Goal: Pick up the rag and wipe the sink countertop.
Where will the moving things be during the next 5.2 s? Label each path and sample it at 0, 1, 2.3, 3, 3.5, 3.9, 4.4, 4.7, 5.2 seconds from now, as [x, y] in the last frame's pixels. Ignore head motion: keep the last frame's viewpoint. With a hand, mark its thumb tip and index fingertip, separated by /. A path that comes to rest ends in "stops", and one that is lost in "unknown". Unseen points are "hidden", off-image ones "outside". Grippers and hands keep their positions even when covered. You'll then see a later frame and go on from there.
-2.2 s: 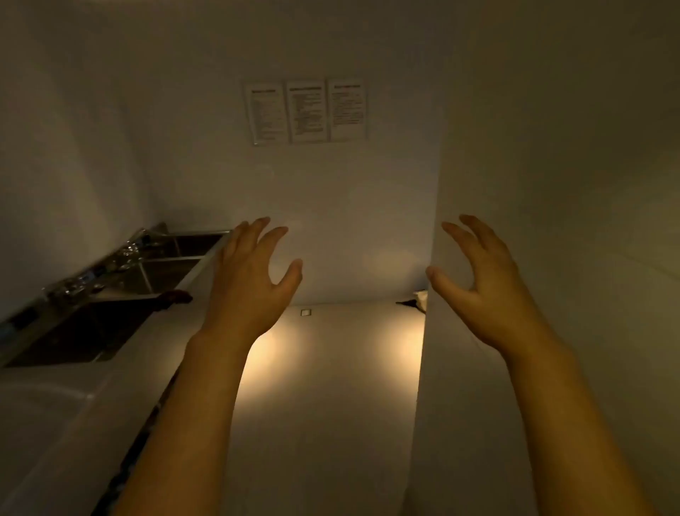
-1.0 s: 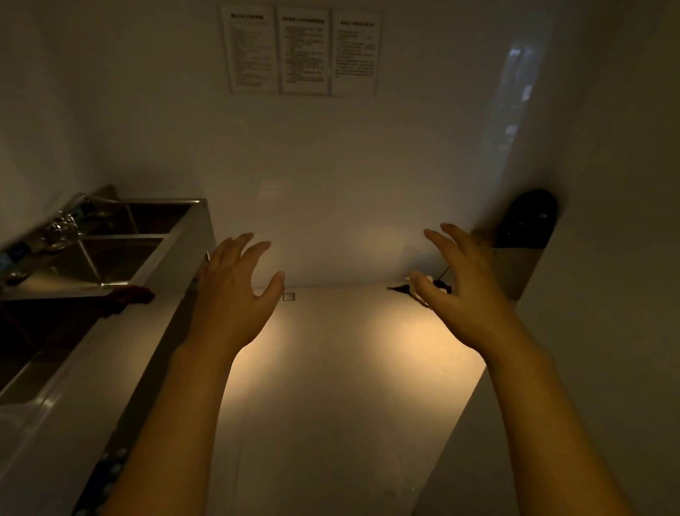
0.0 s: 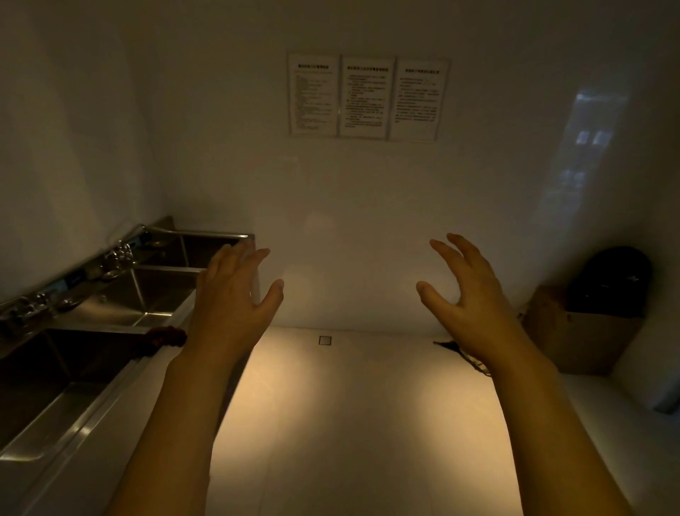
left hand: [279, 282]/[265, 247] [338, 224]/[323, 205] [271, 185]/[264, 174] [208, 187]/[196, 179] [168, 196]/[149, 187] [148, 211]/[121, 209] [97, 235]/[64, 236] [65, 263]/[34, 263] [69, 329]/[46, 332]
right hand: [420, 280]/[435, 236] [418, 223]/[422, 201] [318, 178]/[323, 161] [252, 178]/[250, 164] [205, 183]/[196, 172] [177, 195]/[161, 182] [134, 210]/[117, 196] [110, 237]/[91, 226] [106, 286]/[89, 280]

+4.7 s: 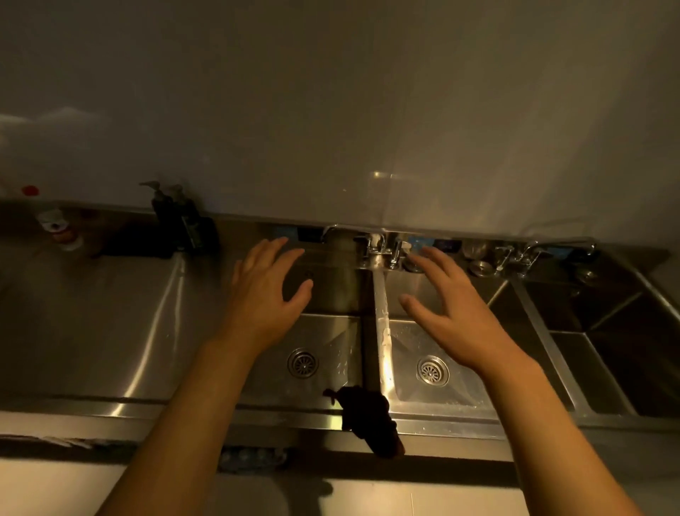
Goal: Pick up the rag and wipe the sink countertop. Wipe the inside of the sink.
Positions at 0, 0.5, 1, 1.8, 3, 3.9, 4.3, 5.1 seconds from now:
dark red rag: [368, 418] [368, 418] [353, 411] [279, 403] [352, 414] [384, 364] [378, 351] [372, 284]
left hand: [307, 281]/[299, 248] [274, 339]/[276, 314] [264, 390]/[265, 362] [219, 429]/[228, 406] [307, 414]/[318, 390] [342, 398]/[351, 373] [363, 418]/[377, 389] [383, 338]/[382, 308]
right hand: [402, 294]/[411, 248] [346, 337]/[357, 303] [338, 384]/[347, 352] [268, 424]/[257, 388] [360, 443]/[341, 402] [378, 397]/[381, 369] [372, 377]/[375, 342] [370, 296]/[373, 276]

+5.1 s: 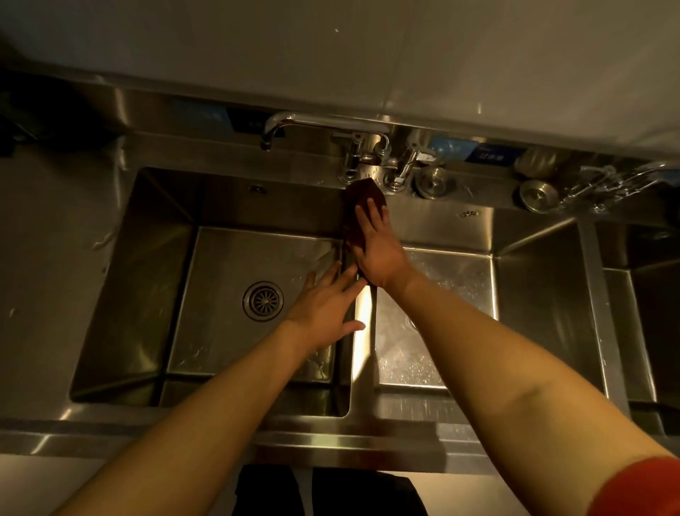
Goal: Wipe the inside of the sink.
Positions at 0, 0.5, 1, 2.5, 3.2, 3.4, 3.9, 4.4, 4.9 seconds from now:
dark red rag: [362, 205] [363, 220] [355, 310] [140, 269] [137, 368] [152, 381] [150, 372] [265, 368] [168, 385]
left hand: [363, 323]/[368, 271] [357, 352]/[365, 302] [302, 409]/[319, 368] [107, 326]/[86, 281] [107, 327]/[87, 281] stops
right hand: [352, 244]/[362, 207] [352, 269]/[358, 230] [341, 361]/[345, 325] [151, 229]/[167, 221] [121, 341]/[118, 333] [127, 368]/[130, 350] [113, 384]/[117, 381] [239, 387]/[249, 388] [148, 390]/[152, 386]

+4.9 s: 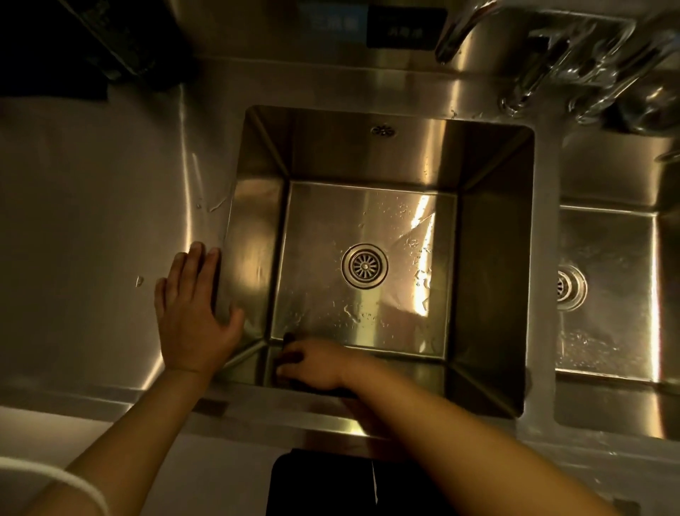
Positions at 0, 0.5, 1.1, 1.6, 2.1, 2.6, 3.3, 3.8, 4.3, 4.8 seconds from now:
dark red rag: [294, 362] [291, 275] [308, 221] [307, 288] [305, 279] [339, 214] [367, 307] [308, 302] [400, 272] [354, 221]
left hand: [237, 304]/[209, 248] [234, 301]/[209, 249] [235, 300]/[208, 247] [235, 300]/[208, 247] [232, 292]/[215, 239] [250, 225]/[225, 171] stops
right hand: [278, 368]/[277, 361] [284, 278]/[284, 260] [298, 241]/[304, 207] [303, 315]/[289, 284] [320, 294]/[288, 276] [351, 237]/[334, 201] [362, 326]/[347, 296] [296, 323]/[277, 297] [400, 288]/[394, 254] [344, 234]/[349, 204]

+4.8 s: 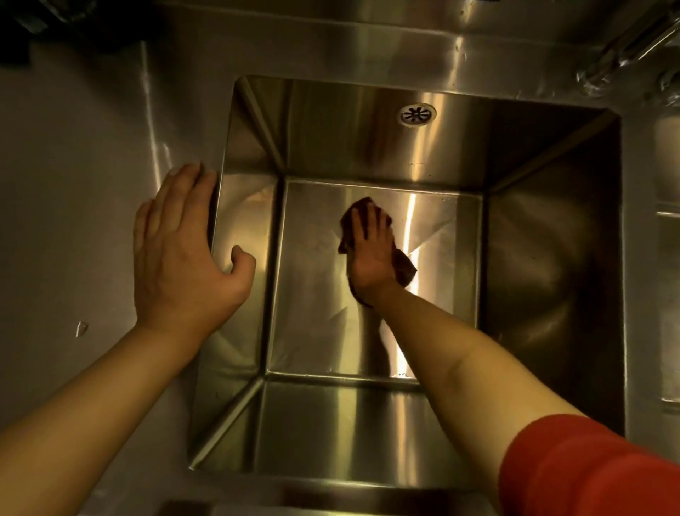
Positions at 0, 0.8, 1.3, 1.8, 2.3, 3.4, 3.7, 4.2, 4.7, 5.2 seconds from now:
dark red rag: [367, 229] [419, 327] [436, 214] [395, 216] [479, 153] [430, 163] [521, 144] [387, 157] [405, 223] [421, 244]
left hand: [243, 244]/[206, 169] [241, 247]/[206, 169] [243, 246]/[206, 166] [242, 247]/[206, 169] [243, 250]/[208, 170] [243, 248]/[209, 169] [245, 250]/[210, 170] [244, 248]/[209, 168] [243, 250]/[207, 172] [252, 254]/[235, 188]
right hand: [354, 244]/[359, 208] [402, 342]/[387, 310] [425, 227]/[448, 194] [398, 235]/[378, 201] [472, 173]/[478, 135] [430, 156]/[444, 136] [504, 143]/[525, 126] [395, 145]/[412, 126] [405, 227]/[398, 209] [425, 279]/[432, 241]

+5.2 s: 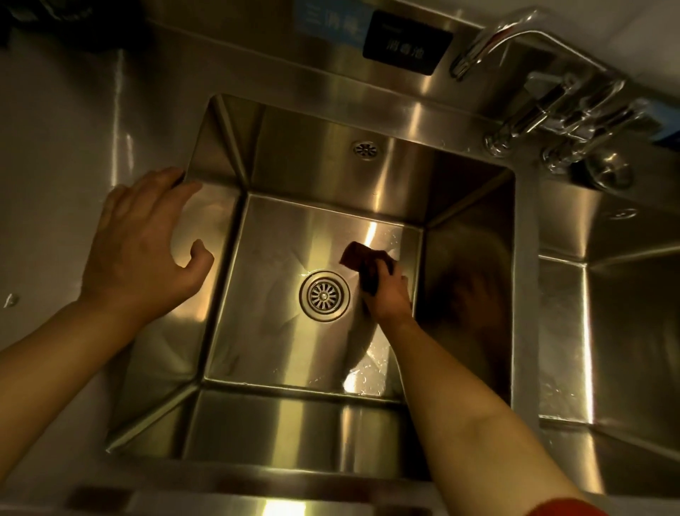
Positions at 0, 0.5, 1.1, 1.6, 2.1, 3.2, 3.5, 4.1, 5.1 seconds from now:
dark red rag: [367, 264] [402, 277] [409, 352] [434, 259] [418, 295] [353, 341] [295, 378] [363, 344] [273, 242]
left hand: [205, 245]/[197, 184] [343, 393]/[349, 340] [366, 436]/[359, 396] [369, 437]/[359, 395] [370, 441]/[354, 404] [228, 356]/[236, 311] [195, 334]/[196, 271] [196, 336]/[196, 275] [191, 326]/[183, 257]
right hand: [368, 296]/[376, 262] [403, 309]/[396, 270] [415, 404]/[413, 393] [440, 298]/[430, 265] [409, 355]/[403, 334] [377, 375]/[354, 344] [329, 394]/[302, 385] [373, 370]/[365, 338] [284, 274]/[276, 235]

